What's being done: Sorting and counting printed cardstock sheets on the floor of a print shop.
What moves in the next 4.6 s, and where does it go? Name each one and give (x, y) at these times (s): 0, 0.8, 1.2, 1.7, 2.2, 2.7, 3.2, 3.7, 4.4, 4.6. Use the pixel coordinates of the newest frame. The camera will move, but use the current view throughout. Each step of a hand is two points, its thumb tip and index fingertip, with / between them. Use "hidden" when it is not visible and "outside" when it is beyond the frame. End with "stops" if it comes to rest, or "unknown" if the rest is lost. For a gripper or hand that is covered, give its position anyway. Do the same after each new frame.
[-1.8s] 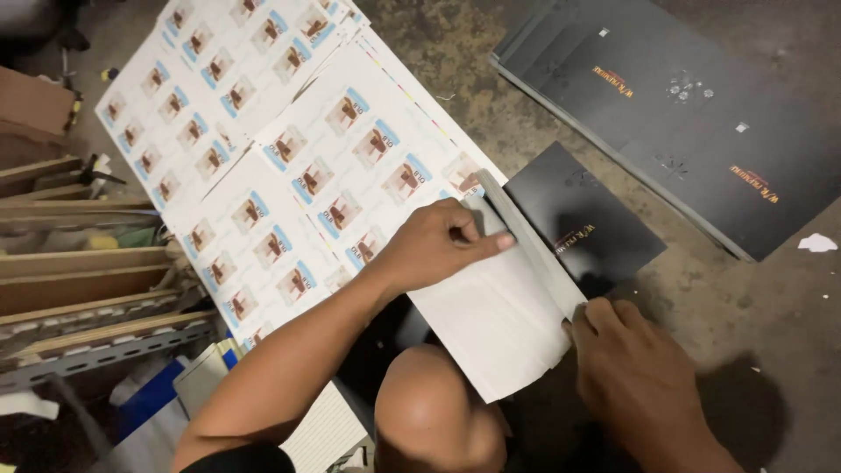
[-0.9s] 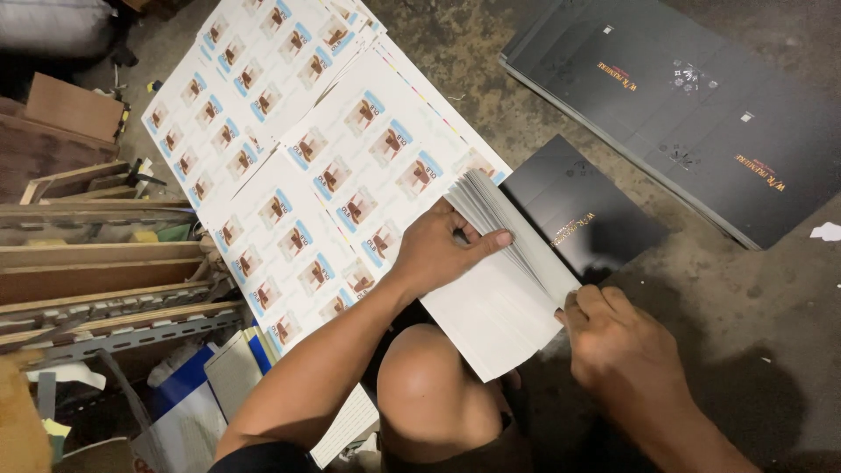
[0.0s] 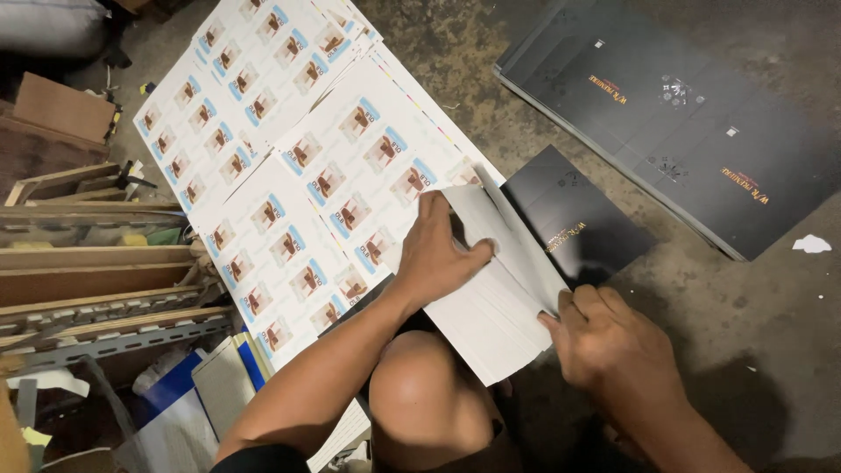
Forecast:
left hand: (492, 247)/(463, 215) (501, 226)/(455, 254) (499, 229)/(455, 258) (495, 231)/(458, 258) (489, 247)/(489, 197) (479, 242)/(489, 238) (472, 226)/(482, 245) (503, 228)/(458, 254) stops
right hand: (549, 320)/(568, 300) (553, 318)/(558, 307) (556, 315)/(564, 303) (556, 316)/(562, 303) (629, 234)/(652, 226) (615, 238)/(636, 231) (571, 301)/(577, 288) (560, 308)/(569, 298) (565, 306)/(570, 292) (564, 305)/(572, 288)

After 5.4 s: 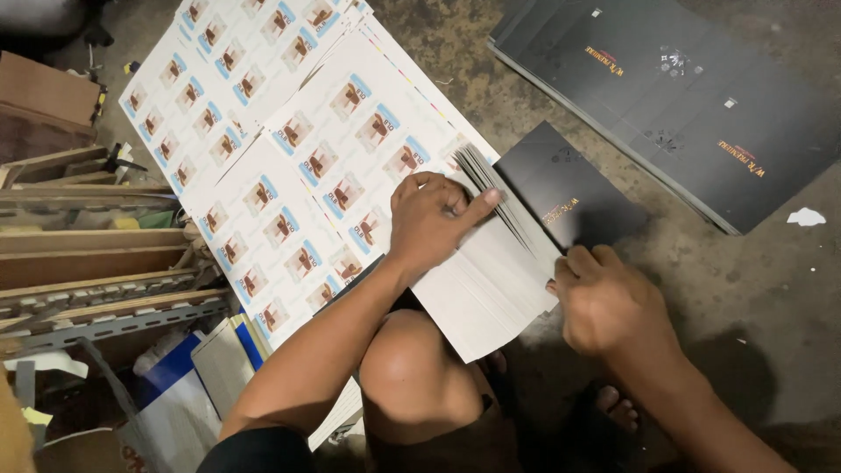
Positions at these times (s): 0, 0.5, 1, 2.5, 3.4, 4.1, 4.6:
left hand: (494, 202)/(458, 229) (503, 214)/(456, 236) (500, 215)/(461, 234) (496, 208)/(464, 235) (503, 216)/(469, 234) (499, 219)/(466, 226) (595, 141)/(535, 71)
right hand: (561, 285)/(571, 281) (560, 287)/(567, 268) (561, 285)/(571, 279) (555, 288)/(563, 273) (557, 288)/(566, 275) (556, 289)/(567, 271) (553, 192)/(538, 188)

